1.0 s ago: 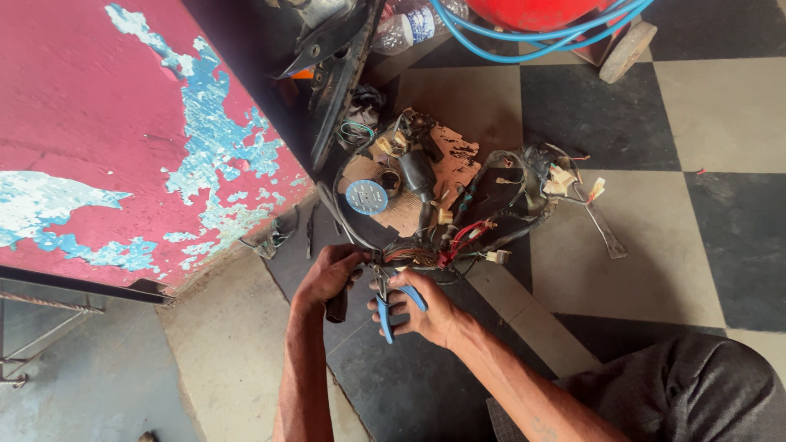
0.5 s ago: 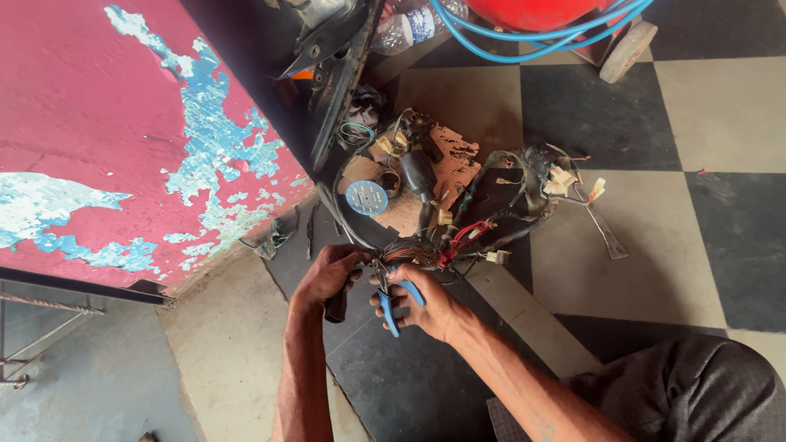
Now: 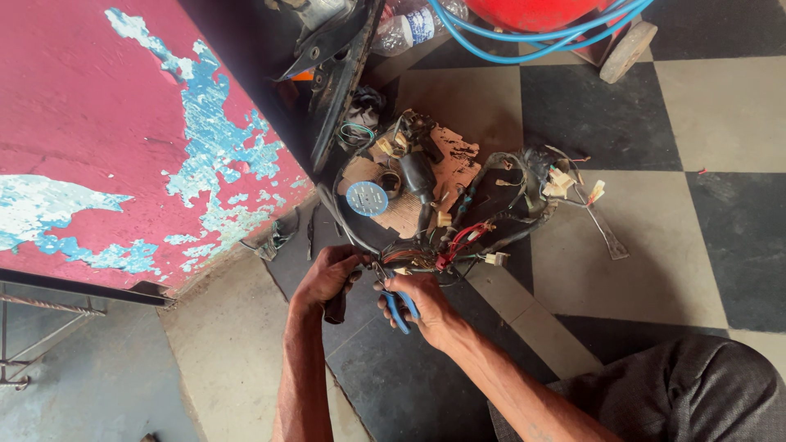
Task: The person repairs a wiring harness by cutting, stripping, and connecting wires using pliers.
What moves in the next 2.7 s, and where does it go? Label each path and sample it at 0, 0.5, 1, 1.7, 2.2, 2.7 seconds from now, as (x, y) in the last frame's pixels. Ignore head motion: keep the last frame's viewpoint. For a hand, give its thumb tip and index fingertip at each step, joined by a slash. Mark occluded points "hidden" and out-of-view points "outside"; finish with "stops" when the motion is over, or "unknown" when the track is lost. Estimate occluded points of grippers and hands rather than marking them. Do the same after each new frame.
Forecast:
blue-handled pliers: (394, 302) (393, 300) (400, 301) (406, 294) (463, 309) (494, 311)
black wire sleeve piece: (335, 304) (331, 307) (331, 306) (320, 301) (284, 250) (285, 246)
left hand: (361, 257)/(370, 262) (365, 261)/(370, 266) (366, 261)/(370, 265) (342, 252)/(350, 252) (272, 232)/(238, 217) (404, 259)/(387, 240)
right hand: (389, 283)/(379, 290) (395, 278)/(375, 284) (390, 281)/(380, 286) (396, 277)/(387, 279) (465, 292)/(442, 299) (498, 294)/(478, 299)

